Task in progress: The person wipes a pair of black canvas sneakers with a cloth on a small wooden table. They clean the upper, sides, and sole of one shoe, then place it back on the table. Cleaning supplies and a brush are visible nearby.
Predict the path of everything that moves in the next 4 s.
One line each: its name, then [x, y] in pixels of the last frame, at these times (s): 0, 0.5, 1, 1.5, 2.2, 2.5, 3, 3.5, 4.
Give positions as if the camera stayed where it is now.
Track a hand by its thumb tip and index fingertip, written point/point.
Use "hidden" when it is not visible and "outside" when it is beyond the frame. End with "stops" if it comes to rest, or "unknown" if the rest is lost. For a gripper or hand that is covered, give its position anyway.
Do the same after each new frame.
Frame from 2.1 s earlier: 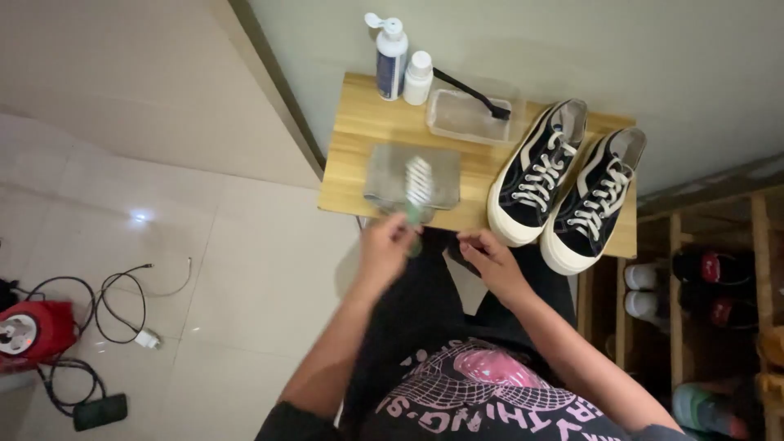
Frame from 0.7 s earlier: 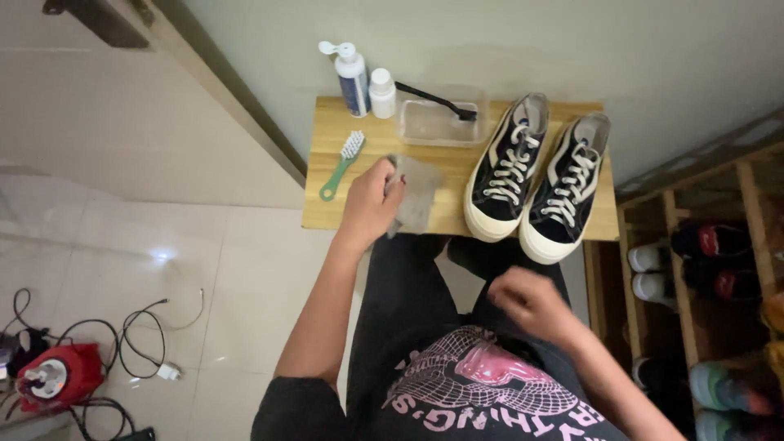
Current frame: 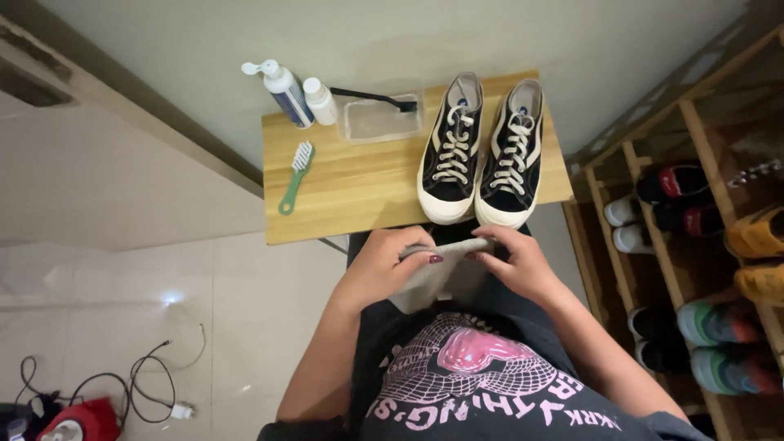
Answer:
grey cleaning cloth: [441, 272] [452, 264] [506, 249] [524, 249] stops
black canvas sneaker with white laces: [452, 151] [452, 151] [452, 152] [452, 148] [459, 126] [458, 117] [432, 86] [436, 93] [436, 93]
left hand: [436, 251]/[439, 253] [432, 270]/[439, 269] [448, 224]/[433, 221] [456, 203]/[431, 199] [459, 176]/[436, 169] [443, 157]/[424, 145] [374, 75]/[366, 63] [375, 85]/[354, 73] [384, 101]/[345, 72]
right hand: [480, 253]/[474, 229] [507, 230]/[502, 217] [556, 222]/[553, 217] [559, 221]/[558, 218] [562, 223]/[560, 220] [565, 223]/[565, 218] [570, 219]/[569, 215] [563, 219]/[562, 216] [562, 225]/[559, 221]

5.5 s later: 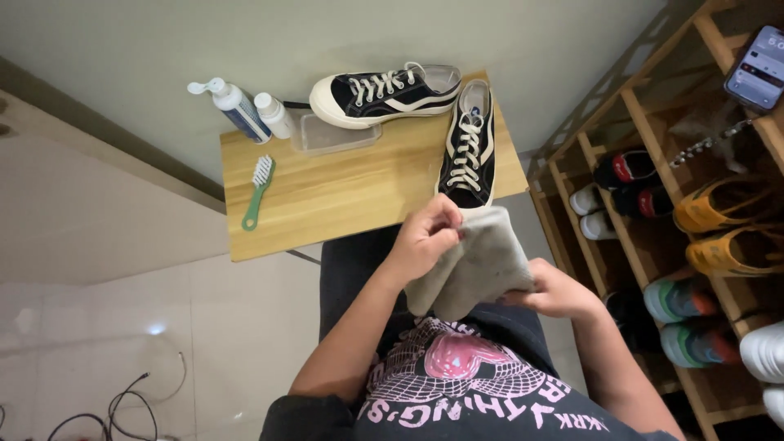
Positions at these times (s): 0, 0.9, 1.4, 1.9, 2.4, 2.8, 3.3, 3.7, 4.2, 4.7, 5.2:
grey cleaning cloth: [475, 265] [516, 251] [510, 255] [499, 248] [499, 269] [466, 284] [470, 207] [486, 198] [453, 191] [450, 190] [453, 183]
left hand: [456, 235]/[460, 226] [501, 269]/[497, 254] [511, 272]/[498, 273] [502, 265]/[495, 265] [470, 237]/[473, 241] [431, 264]/[430, 263] [379, 152]/[373, 155] [394, 211]/[388, 216] [347, 135]/[361, 124] [463, 164]/[450, 133] [468, 166]/[452, 137]
right hand: [502, 302]/[497, 294] [513, 263]/[513, 257] [501, 270]/[503, 262] [501, 263]/[499, 256] [521, 243]/[535, 233] [522, 284]/[504, 277] [587, 154]/[598, 162] [635, 156]/[622, 134] [622, 137]/[624, 113] [471, 149]/[501, 128] [471, 150]/[502, 125]

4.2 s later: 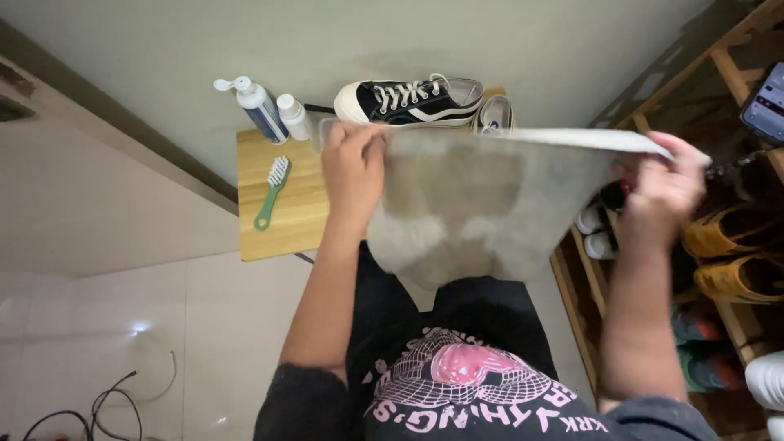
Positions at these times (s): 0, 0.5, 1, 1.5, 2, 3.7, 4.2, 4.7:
grey cleaning cloth: [478, 202] [467, 201] [469, 195] [466, 194] [467, 192] [452, 186] [451, 184] [447, 181]
black canvas sneaker with white laces: [494, 118] [496, 140] [496, 140] [493, 156] [487, 160] [476, 159] stops
left hand: [375, 141]/[391, 130] [482, 177]/[470, 145] [485, 179]/[469, 150] [483, 175]/[469, 147] [478, 174]/[465, 154] unknown
right hand: [648, 160]/[651, 137] [490, 163]/[520, 144] [490, 163]/[520, 141] [491, 165]/[520, 153] [489, 177]/[516, 163] [468, 178]/[508, 163] [467, 174]/[508, 160] [459, 185]/[503, 163]

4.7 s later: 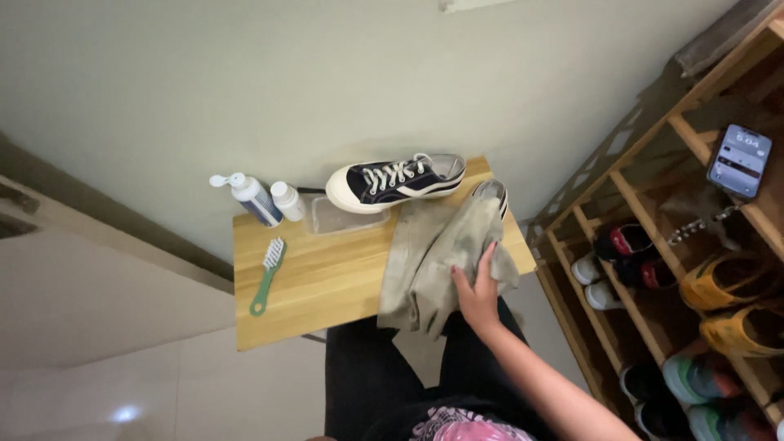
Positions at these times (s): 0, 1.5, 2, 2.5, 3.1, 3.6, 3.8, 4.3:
grey cleaning cloth: [441, 263] [496, 303] [467, 283] [446, 283] [423, 269] [424, 284] [424, 284] [418, 290]
black canvas sneaker with white laces: [466, 245] [482, 237] [469, 241] [458, 268] [448, 270] stops
left hand: outside/[424, 404] [431, 285]/[439, 290] [472, 311]/[442, 261] [434, 291]/[428, 257] [381, 262]/[386, 253] [407, 263]/[402, 269] [403, 257]/[398, 268] [399, 250]/[395, 257]
right hand: [452, 268]/[493, 242] [560, 260]/[597, 241] [468, 241]/[479, 213] [476, 230]/[484, 249] [452, 250]/[460, 226] [440, 244]/[450, 258] [445, 234]/[451, 253] [419, 249]/[436, 258]

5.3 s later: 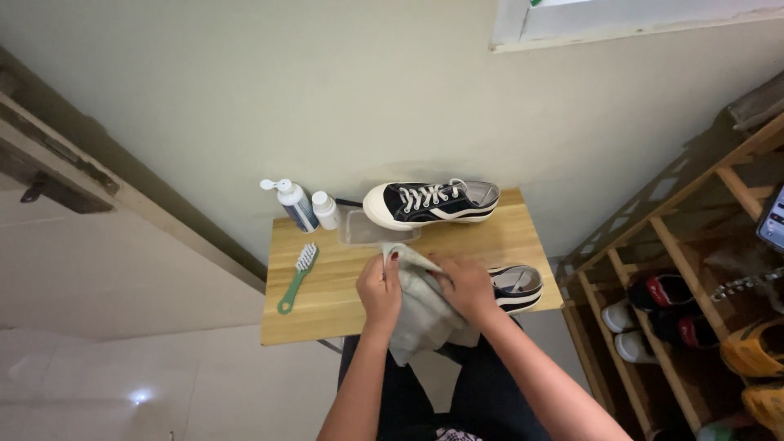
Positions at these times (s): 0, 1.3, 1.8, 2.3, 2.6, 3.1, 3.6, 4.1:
grey cleaning cloth: [421, 306] [423, 300] [423, 301] [425, 301] [428, 316] [412, 323] [475, 364] [496, 327]
right hand: [435, 275]/[437, 261] [491, 264]/[484, 254] [491, 265]/[485, 255] [491, 270]/[477, 251] [448, 283]/[427, 276] [445, 328]/[448, 307] [515, 342]/[505, 336] [508, 267]/[518, 249]

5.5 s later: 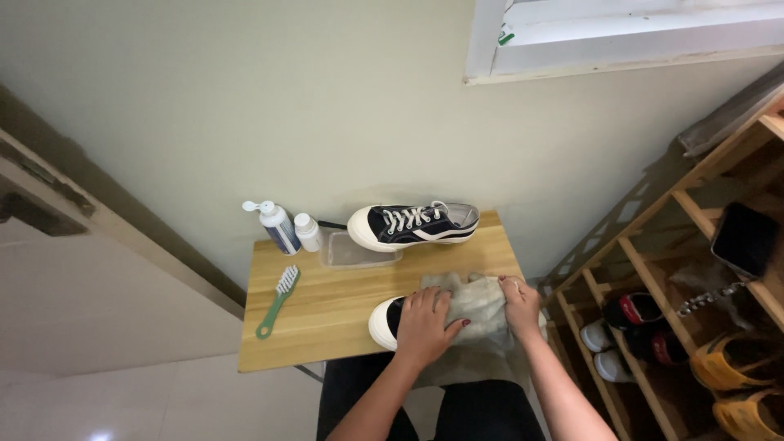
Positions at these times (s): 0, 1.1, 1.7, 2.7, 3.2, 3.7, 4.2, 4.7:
grey cleaning cloth: [478, 321] [441, 323] [440, 334] [410, 332] [408, 337] [409, 324] [408, 330] [426, 348]
black canvas sneaker with white laces: [447, 314] [445, 316] [447, 331] [442, 321] [444, 320] [445, 311] stops
left hand: [466, 320]/[449, 295] [431, 305]/[422, 295] [428, 309]/[426, 296] [393, 310]/[393, 297] [389, 299]/[390, 300] [381, 300]/[385, 308] [385, 298]/[389, 297] [396, 339]/[403, 337]
right hand: [504, 281]/[503, 295] [452, 276]/[457, 291] [438, 309]/[446, 297] [396, 305]/[412, 294] [404, 290]/[410, 289] [389, 297]/[400, 295] [395, 299]/[397, 285] [473, 346]/[462, 338]

